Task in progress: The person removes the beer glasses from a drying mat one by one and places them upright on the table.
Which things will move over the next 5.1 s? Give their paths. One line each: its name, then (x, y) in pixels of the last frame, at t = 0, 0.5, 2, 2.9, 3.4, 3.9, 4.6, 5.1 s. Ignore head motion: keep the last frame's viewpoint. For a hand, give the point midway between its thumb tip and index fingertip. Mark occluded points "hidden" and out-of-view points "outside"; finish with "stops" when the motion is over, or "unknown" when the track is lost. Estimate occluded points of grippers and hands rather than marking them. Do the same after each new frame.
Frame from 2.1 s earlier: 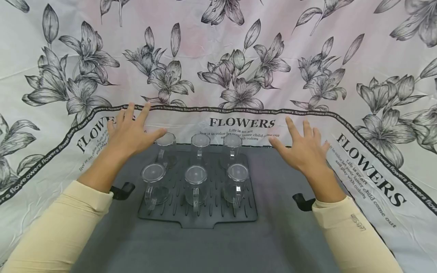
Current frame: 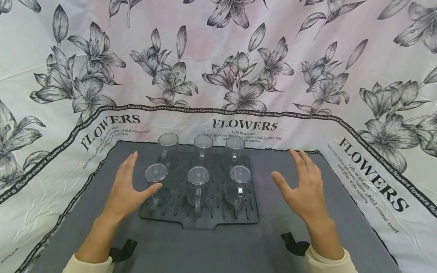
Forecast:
left hand: (152, 167) (150, 184) (157, 205) (159, 211) stops
right hand: (284, 161) (279, 168) (267, 179) (256, 184) (249, 190) (244, 194) (237, 198) (239, 198)

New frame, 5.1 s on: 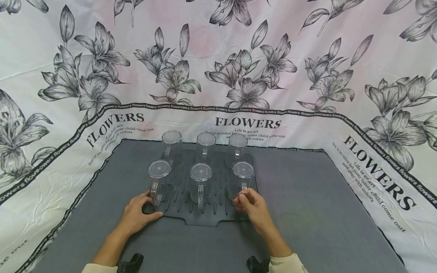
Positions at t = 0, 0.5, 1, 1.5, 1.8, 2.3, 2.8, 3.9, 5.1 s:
clear beer mug: (242, 182) (247, 176) (253, 166) (260, 160) (257, 161) (259, 164) (263, 163) (256, 164) (248, 161)
left hand: (163, 208) (163, 208) (162, 208) (156, 205) (152, 200) (151, 188) (164, 167) (233, 158) (231, 168)
right hand: (242, 195) (247, 191) (255, 185) (265, 178) (268, 177) (264, 184) (261, 187) (254, 194) (271, 180)

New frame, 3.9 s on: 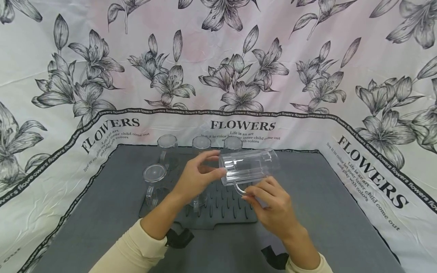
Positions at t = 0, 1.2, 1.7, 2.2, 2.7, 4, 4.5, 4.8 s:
clear beer mug: (249, 166) (241, 163) (242, 163) (248, 160) (263, 149) (279, 140) (277, 143) (278, 146)
left hand: (227, 160) (225, 171) (228, 175) (226, 174) (210, 162) (143, 174) (148, 191) (152, 198)
right hand: (247, 196) (263, 181) (269, 176) (270, 178) (278, 169) (289, 153) stops

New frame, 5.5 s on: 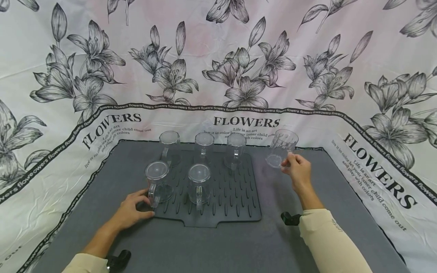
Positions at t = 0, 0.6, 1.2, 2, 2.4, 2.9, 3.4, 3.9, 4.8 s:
clear beer mug: (281, 149) (277, 154) (275, 158) stops
right hand: (290, 157) (285, 160) (283, 164) (299, 159) (299, 153) (287, 153) (268, 164) (245, 173) (215, 184)

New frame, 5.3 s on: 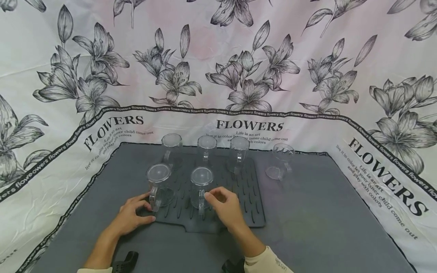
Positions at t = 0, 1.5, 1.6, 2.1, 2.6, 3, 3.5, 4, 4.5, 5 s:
clear beer mug: (201, 188) (223, 173) (229, 170) (247, 158) (252, 163) (264, 164) (266, 162) (262, 163) (250, 164) (239, 163)
right hand: (210, 194) (226, 185) (231, 183) (254, 177) (270, 187) (272, 192) (269, 194) (262, 196) (254, 199) (275, 175)

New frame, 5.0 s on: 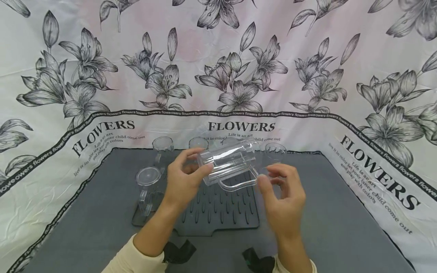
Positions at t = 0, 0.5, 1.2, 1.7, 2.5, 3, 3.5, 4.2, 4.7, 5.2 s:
clear beer mug: (228, 162) (228, 159) (227, 165) (231, 163) (263, 157) (274, 152) (283, 151) (295, 147) (304, 142) (310, 141)
left hand: (211, 157) (211, 163) (218, 177) (208, 174) (140, 178) (142, 196) (146, 210) (148, 218) stops
right hand: (262, 172) (250, 175) (251, 181) (250, 183) (277, 175) (288, 171) (296, 168) (306, 162) (315, 155) (320, 151)

